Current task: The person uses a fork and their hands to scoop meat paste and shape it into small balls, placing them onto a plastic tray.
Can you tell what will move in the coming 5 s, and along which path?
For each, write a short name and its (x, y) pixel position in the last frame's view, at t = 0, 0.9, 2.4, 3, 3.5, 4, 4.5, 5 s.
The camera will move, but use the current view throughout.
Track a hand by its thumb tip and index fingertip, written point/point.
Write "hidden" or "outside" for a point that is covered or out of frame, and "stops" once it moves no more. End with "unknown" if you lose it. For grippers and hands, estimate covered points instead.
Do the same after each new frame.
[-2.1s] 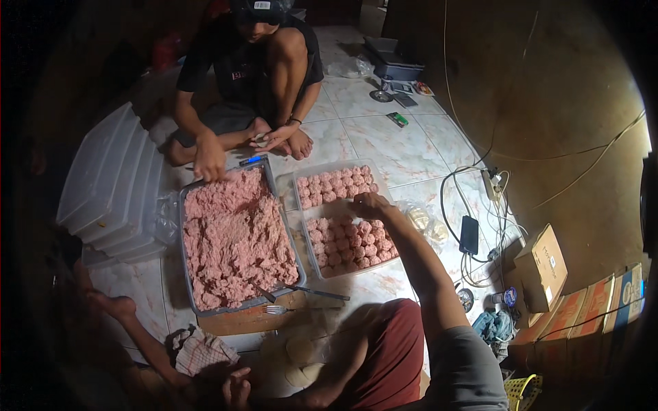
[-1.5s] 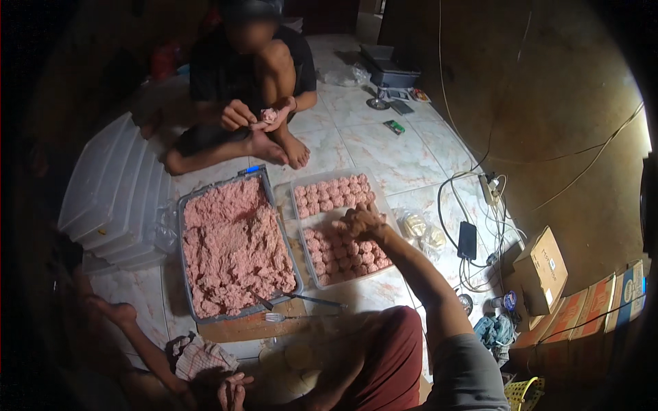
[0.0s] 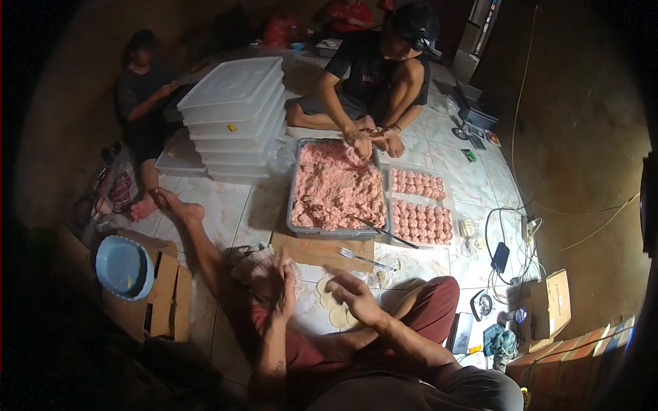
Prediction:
pink meat dumpling in round wrapper: hidden hidden hidden hidden (324, 291) (337, 305) (335, 295) (332, 297)
stack of round wrappers in clear plastic: (329, 288) (329, 288) (342, 290) (336, 295) (345, 294) (352, 293) stops
left hand: (298, 272)/(281, 250) (287, 269)/(271, 251) (322, 281)/(320, 282) (322, 299)/(311, 285) (329, 298)/(320, 290) (343, 304)/(334, 290) (332, 285)/(335, 285) (333, 291)/(336, 286)
right hand: (330, 287)/(328, 266) (359, 217)/(363, 213) (358, 285)/(361, 284) (355, 285)/(356, 285) (361, 280)/(365, 275) (360, 279)/(356, 281) (359, 278)/(363, 284) (360, 278)/(357, 286)

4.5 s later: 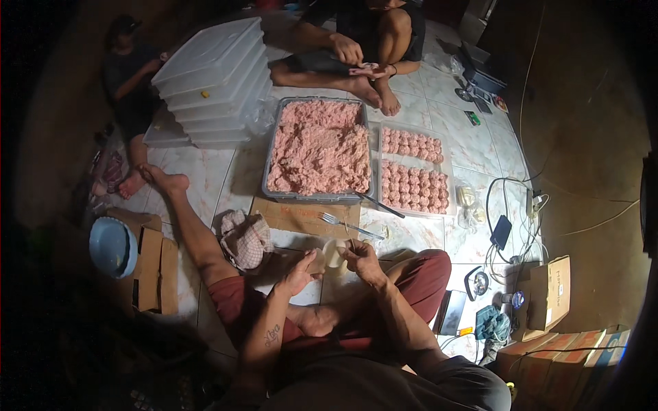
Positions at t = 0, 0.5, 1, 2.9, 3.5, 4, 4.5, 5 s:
metal fork: (347, 236) (343, 233) (357, 219) (364, 149) (369, 144) (375, 157) (367, 144) (360, 145)
pink meat dumpling in round wrapper: (317, 264) (314, 265) (306, 269) (302, 256) (308, 259) (314, 259) (314, 256) (306, 257)
left hand: (313, 254)/(318, 253) (315, 259)/(319, 254) (307, 262)/(301, 260) (309, 260)/(300, 252) (310, 262)/(304, 254) (317, 264)/(312, 256) (318, 264)/(311, 255) (314, 263)/(306, 255)
right hand: (340, 247)/(345, 254) (342, 247)/(339, 255) (361, 222)/(359, 220) (372, 155)/(375, 158) (383, 154)/(381, 152) (379, 160)/(384, 162) (369, 149)/(370, 151) (363, 152)/(363, 150)

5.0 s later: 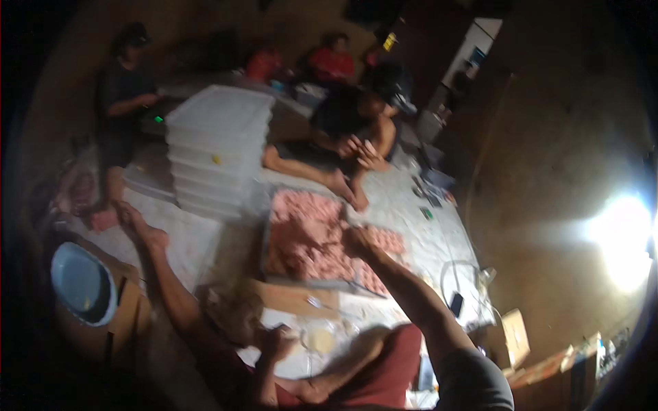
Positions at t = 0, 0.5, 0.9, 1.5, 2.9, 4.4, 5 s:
metal fork: (351, 240) (346, 241) (354, 278) (318, 326) (351, 240) (331, 318) (366, 238)
pink meat dumpling in round wrapper: (291, 336) (304, 337) (325, 298) (290, 321) (297, 339) (302, 332) (297, 343)
left hand: (300, 341)/(291, 334) (308, 325)/(308, 328) (313, 289)/(328, 287) (254, 308)/(291, 291) (272, 318)/(302, 321) (270, 310)/(313, 314) (282, 323)/(296, 330)
right hand: (351, 246)/(350, 245) (359, 244)/(359, 246) (364, 285)/(361, 278) (342, 335)/(328, 327) (359, 248)/(358, 245) (344, 328)/(331, 323) (371, 244)/(370, 244)

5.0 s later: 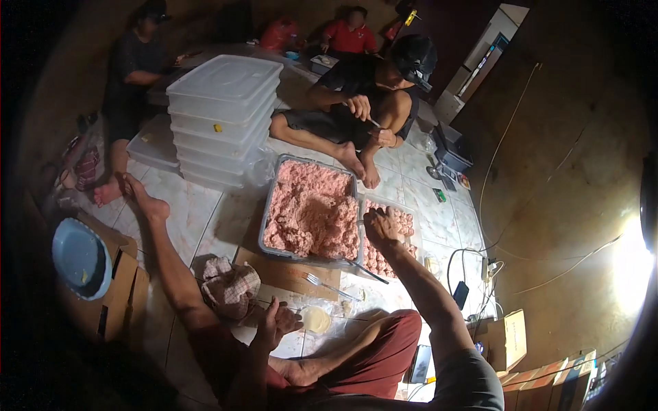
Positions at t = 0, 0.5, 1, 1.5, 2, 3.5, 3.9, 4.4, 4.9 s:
metal fork: (363, 213) (353, 211) (315, 294) (297, 311) (304, 313) (302, 320) (312, 327) (304, 323) (300, 316)
pink meat dumpling in round wrapper: (286, 321) (284, 321) (288, 308) (277, 299) (277, 311) (287, 310) (273, 302) (288, 310) (286, 303)
left hand: (272, 299)/(286, 307) (270, 299)/(289, 306) (256, 282)/(301, 288) (242, 287)/(275, 280) (243, 290)/(281, 291) (313, 318)/(291, 307) (304, 310)/(280, 299) (312, 317)/(297, 307) (313, 312)/(296, 303)
right hand: (368, 220)/(368, 220) (370, 212)/(371, 213) (331, 294)/(323, 290) (311, 321)/(304, 313) (316, 324)/(304, 315) (314, 328)/(304, 326) (320, 333)/(312, 337) (308, 331)/(300, 328) (313, 326)/(307, 321)

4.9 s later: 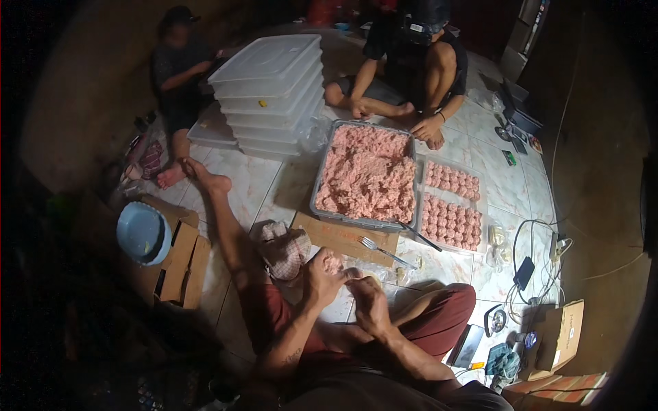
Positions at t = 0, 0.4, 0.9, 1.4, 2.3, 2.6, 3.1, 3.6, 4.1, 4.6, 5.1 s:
metal fork: (347, 279) (349, 293) (373, 277) (362, 282) (395, 212) (415, 210) (415, 210) (415, 210) (415, 210) (396, 200) (409, 173)
pink meat dumpling in round wrapper: (332, 265) (337, 273) (325, 274) (321, 278) (362, 260) (441, 236) (474, 200) (473, 208) hidden hidden hidden
left hand: (358, 276)/(342, 266) (363, 286)/(340, 270) (348, 282)/(338, 268) (346, 286)/(337, 274) (361, 275)/(360, 253) (407, 283)/(399, 244) (330, 295)/(328, 291) (329, 297)/(326, 297) (365, 298)/(362, 289) (364, 291)/(361, 289) (365, 282)/(356, 280)
right hand: (358, 292)/(353, 286) (353, 299)/(349, 294) (384, 293)/(377, 286) (376, 298)/(375, 294) (392, 226)/(398, 214) (443, 248)/(445, 229) (479, 208)/(474, 204) (479, 212)/(469, 204) (460, 209)/(462, 212) (406, 201)/(408, 202) (418, 178)/(419, 178)

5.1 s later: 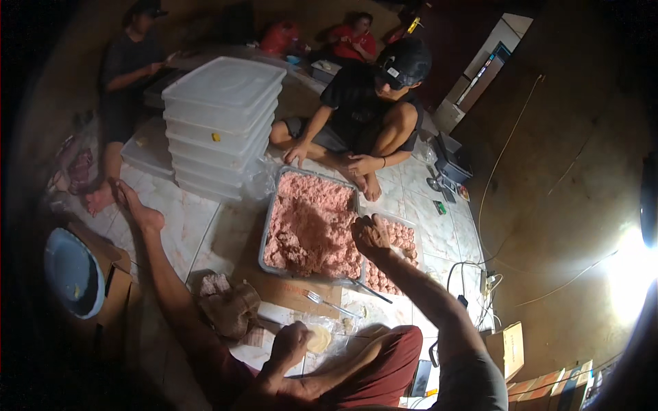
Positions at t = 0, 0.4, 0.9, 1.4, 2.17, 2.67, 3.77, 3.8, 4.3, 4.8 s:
metal fork: (355, 226) (350, 222) (365, 224) (345, 226) (318, 314) (326, 323) (329, 304) (330, 304) (324, 314) (322, 340)
round wrapper with meat paste: hidden (307, 339) (308, 336) (309, 337) (305, 305) (281, 325) (306, 321) (306, 321) (302, 324) (295, 335)
left hand: (316, 335)/(306, 332) (310, 337)/(305, 328) (312, 341)/(307, 332) (317, 341)/(308, 335) (263, 299)/(307, 283) (247, 308)/(288, 304) (298, 325)/(304, 317) (299, 327)/(303, 319) (263, 322)/(302, 314) (250, 313)/(300, 313)
right hand: (364, 232)/(364, 231) (365, 227)/(363, 227) (373, 229)/(371, 230) (360, 228)/(360, 227) (328, 328)/(325, 316) (344, 342)/(338, 331) (322, 322)/(315, 327) (322, 322)/(315, 328) (313, 330)/(309, 340) (336, 349)/(325, 343)

